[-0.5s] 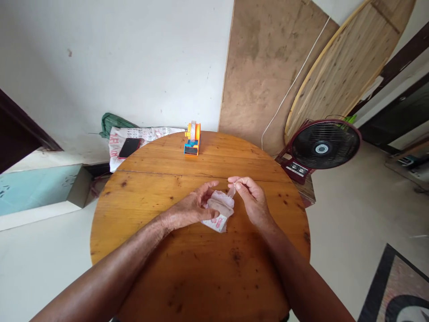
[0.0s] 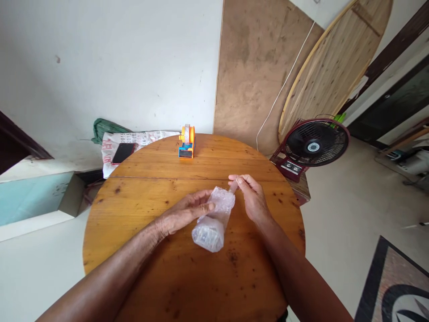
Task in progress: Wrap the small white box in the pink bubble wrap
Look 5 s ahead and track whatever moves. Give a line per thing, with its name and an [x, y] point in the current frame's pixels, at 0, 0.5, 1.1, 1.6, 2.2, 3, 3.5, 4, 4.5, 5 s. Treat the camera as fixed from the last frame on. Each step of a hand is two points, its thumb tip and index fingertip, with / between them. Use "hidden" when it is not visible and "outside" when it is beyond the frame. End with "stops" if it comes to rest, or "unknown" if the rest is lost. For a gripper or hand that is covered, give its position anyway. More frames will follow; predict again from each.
pink bubble wrap sheet: [214, 218] [208, 212] [212, 209] [213, 198] [213, 197] [212, 194] [206, 213] [204, 210] [203, 212] [207, 215]
small white box with red logo: [208, 235] [206, 231] [209, 227] [208, 214] [209, 212] stops
left hand: [217, 207]/[223, 198] [212, 197]/[209, 201] [207, 188]/[203, 195] [199, 182]/[194, 181] [196, 193]/[196, 187] [206, 207]/[209, 214] [223, 250]/[225, 249] [208, 203]/[203, 186] [213, 229]/[202, 190] [212, 241]/[205, 188]
right hand: [239, 179]/[234, 181] [239, 181]/[235, 184] [223, 191]/[221, 195] [228, 184]/[227, 187] [233, 182]/[231, 185] [236, 183]/[233, 182] [235, 182]/[233, 181] [231, 187]/[230, 181] [233, 184]/[233, 177] [241, 184]/[242, 176]

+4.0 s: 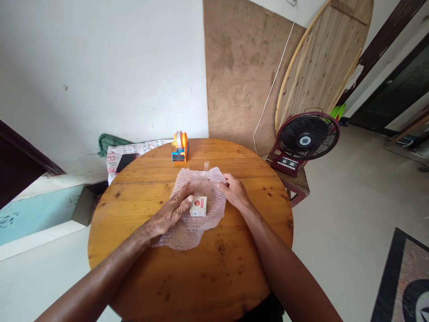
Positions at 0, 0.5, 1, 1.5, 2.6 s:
small white box with red logo: [198, 207] [198, 207] [198, 207] [194, 207] [240, 213]
left hand: [194, 199]/[193, 186] [203, 224]/[192, 190] [202, 235]/[195, 188] [197, 226]/[197, 195] [203, 237]/[203, 200]
right hand: [220, 185]/[220, 179] [222, 182]/[223, 176] [228, 181]/[230, 174] [173, 223]/[165, 202] [216, 218]/[208, 208]

